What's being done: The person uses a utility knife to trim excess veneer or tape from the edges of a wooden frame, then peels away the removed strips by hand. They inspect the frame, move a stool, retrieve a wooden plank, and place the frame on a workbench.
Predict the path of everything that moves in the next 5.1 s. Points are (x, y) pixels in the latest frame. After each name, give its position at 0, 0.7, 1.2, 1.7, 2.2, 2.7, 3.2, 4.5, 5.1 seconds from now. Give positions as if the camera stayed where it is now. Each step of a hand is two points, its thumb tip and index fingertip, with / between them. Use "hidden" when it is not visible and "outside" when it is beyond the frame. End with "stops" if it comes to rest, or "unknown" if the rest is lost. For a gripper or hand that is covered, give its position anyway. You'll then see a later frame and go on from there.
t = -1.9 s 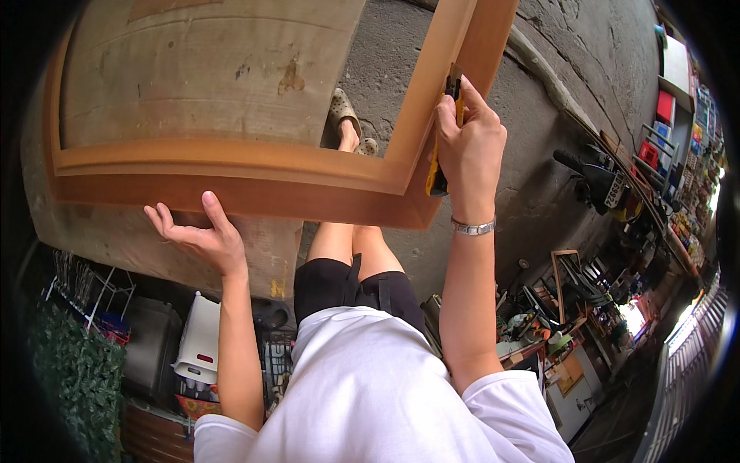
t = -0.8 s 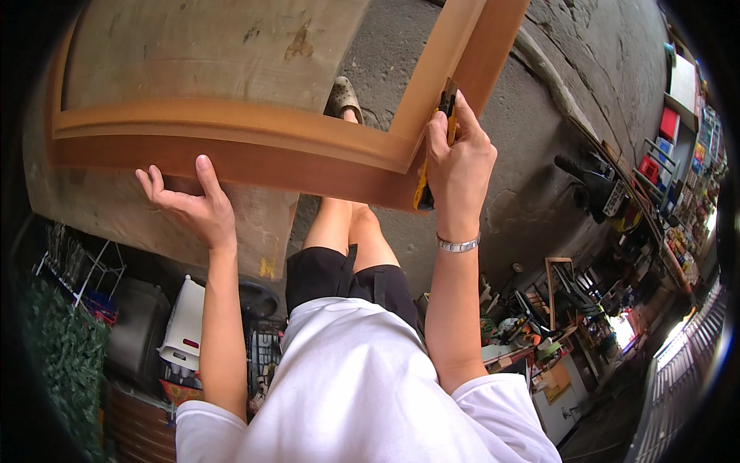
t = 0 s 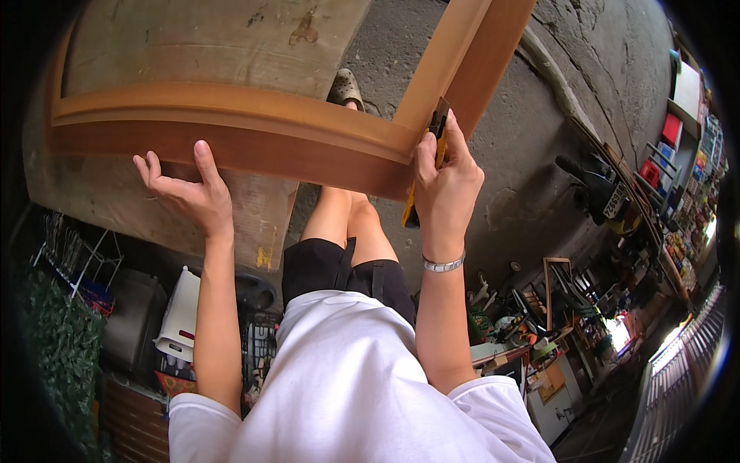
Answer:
wooden frame: (289, 133) (290, 125) (291, 125) (292, 124) (293, 125) (295, 126) (239, 118) (426, 134) outside
yellow and black utility knife: (430, 156) (417, 169) (409, 183) (405, 192) (402, 199) (401, 199) (477, 156) (641, 85) hidden
left hand: (207, 140)/(159, 153) (207, 133)/(160, 148) (210, 132)/(162, 147) (209, 131)/(160, 146) (207, 133)/(161, 146) (206, 134)/(158, 147) (164, 137)/(129, 151) (70, 181)/(97, 173) (272, 198)/(285, 186)
right hand: (429, 135)/(448, 110) (414, 158)/(435, 131) (406, 173)/(427, 144) (402, 184)/(424, 153) (397, 191)/(421, 159) (397, 195)/(421, 163) (474, 131)/(466, 139) (632, 65)/(624, 78) unknown

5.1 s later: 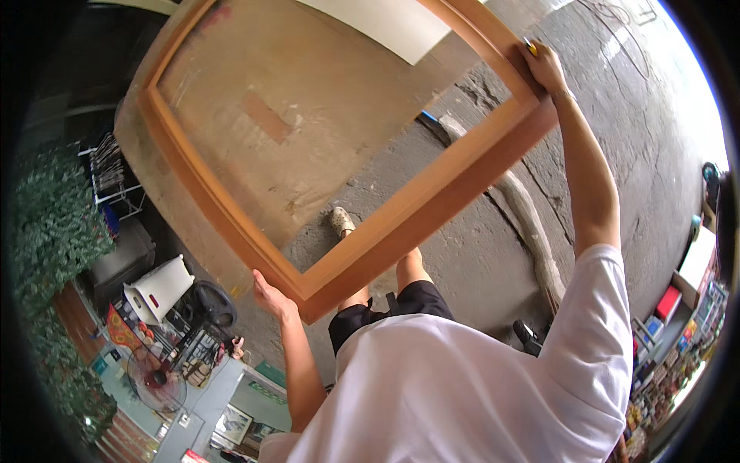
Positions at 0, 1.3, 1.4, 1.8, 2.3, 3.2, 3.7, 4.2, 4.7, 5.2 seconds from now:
wooden frame: (422, 208) (394, 229) (394, 229) (394, 231) (398, 233) stops
yellow and black utility knife: (531, 49) (516, 118) (515, 118) (514, 118) (517, 121) (516, 122) (515, 125) (512, 132) (504, 138) (493, 148)
left hand: (250, 272)/(262, 267) (241, 213)/(223, 196) (240, 214)/(222, 197) (240, 214)/(223, 196) (241, 214)/(222, 197) (242, 214)/(224, 197) stops
right hand: (520, 44)/(528, 47) (528, 95)/(526, 96) (529, 97)/(526, 99) (529, 95)/(526, 98) (529, 95)/(528, 96) (526, 99)/(527, 99) (520, 102)/(521, 103) (516, 108)/(524, 108) (510, 114)/(513, 115) (500, 123)/(503, 124)

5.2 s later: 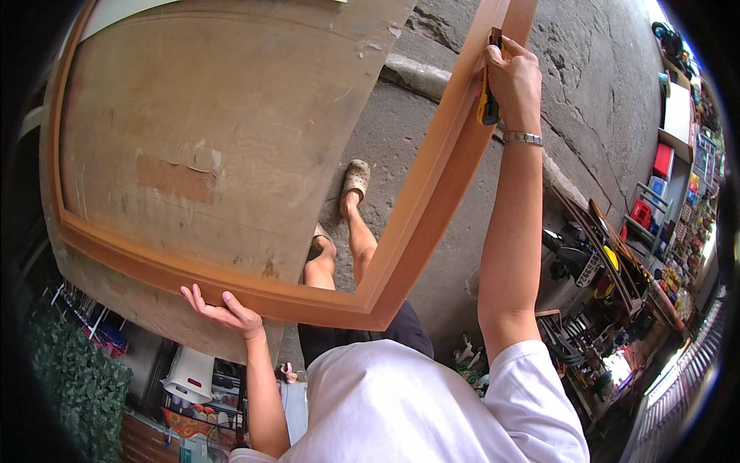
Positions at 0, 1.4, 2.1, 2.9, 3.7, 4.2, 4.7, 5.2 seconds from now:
wooden frame: (414, 222) (307, 299) (289, 294) (280, 289) stops
yellow and black utility knife: (489, 79) (461, 147) (447, 181) (426, 222) (403, 266) (394, 285) (387, 297) (382, 308)
left hand: (224, 293)/(193, 285) (227, 286)/(195, 280) (230, 282)/(195, 277) (231, 278)/(195, 276) stops
right hand: (490, 44)/(490, 45) (463, 118)/(464, 111) (447, 158)/(451, 143) (424, 205)/(436, 184) (405, 246)/(419, 222) (392, 271)/(406, 249) (384, 287)/(396, 265) (377, 303)/(391, 281)

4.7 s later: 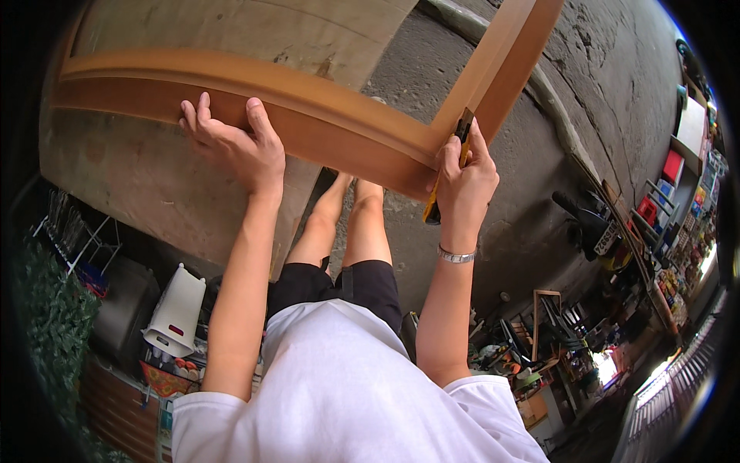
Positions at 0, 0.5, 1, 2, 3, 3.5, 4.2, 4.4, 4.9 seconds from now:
wooden frame: (318, 118) (319, 118) (322, 118) (327, 118) (243, 94) (260, 86) (227, 33) (259, 81) (460, 9)
yellow and black utility knife: (454, 160) (447, 175) (440, 189) (430, 202) (480, 169) (548, 179) (641, 162) (654, 161) hidden
right hand: (455, 141)/(466, 122) (444, 161)/(459, 140) (437, 176)/(452, 154) (423, 194)/(443, 169) (473, 150)/(469, 160) (549, 155)/(536, 166) (639, 143)/(623, 165) (652, 136)/(637, 156) unknown

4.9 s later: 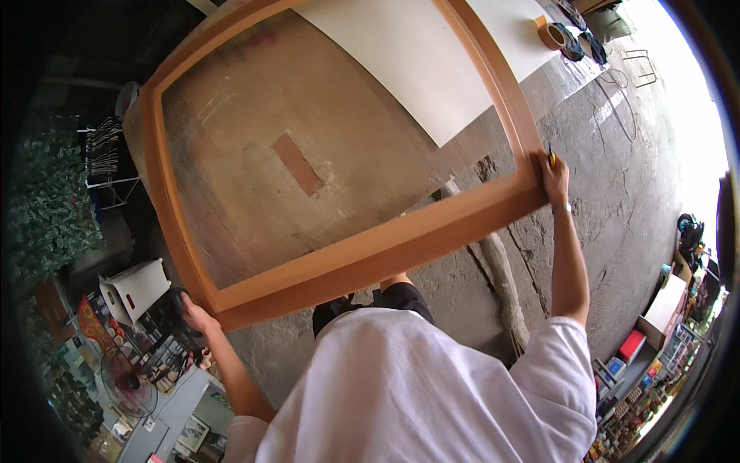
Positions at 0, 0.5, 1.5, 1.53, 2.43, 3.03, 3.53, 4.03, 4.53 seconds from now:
wooden frame: (387, 249) (421, 234) (414, 245) (414, 245) hidden hidden (424, 243) stops
yellow and black utility knife: (552, 159) (571, 130) (521, 165) (520, 165) (523, 162) (524, 163) (521, 164) (517, 171) (509, 177)
left hand: (181, 291)/(188, 291) (252, 307)/(260, 315) (226, 267)/(208, 258) (226, 267)/(208, 258) unknown
right hand: (541, 153)/(548, 166) (559, 129)/(567, 133) (531, 150)/(528, 148) (531, 150)/(528, 147) (531, 146)/(527, 148) (532, 147)/(529, 149) (529, 148)/(527, 151) (523, 154)/(524, 155) (517, 161)/(515, 162)

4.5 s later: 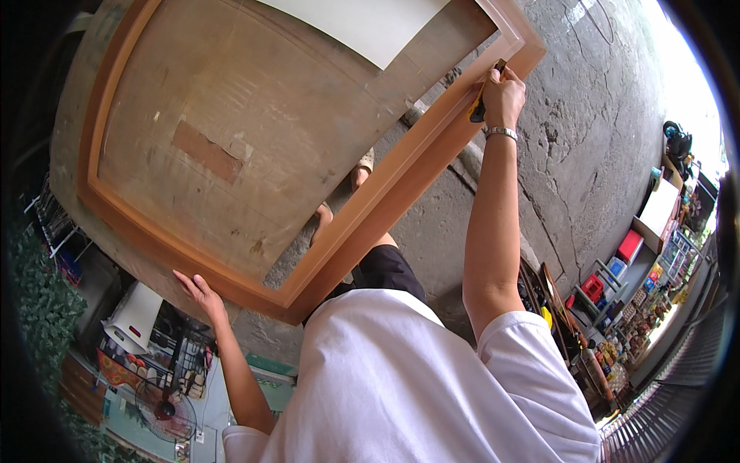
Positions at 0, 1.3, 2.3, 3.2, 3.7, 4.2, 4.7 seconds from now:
wooden frame: (393, 185) (378, 211) (293, 297) (267, 289) (257, 282) (252, 279) (247, 275)
yellow and black utility knife: (487, 91) (460, 126) (423, 166) (397, 193) (381, 211) (366, 228) (350, 247)
right hand: (495, 71)/(491, 71) (465, 104)/(465, 102) (429, 144)/(432, 139) (405, 173)/(412, 163) (387, 193)/(391, 184) (371, 212)/(375, 199) (355, 230)/(362, 217)

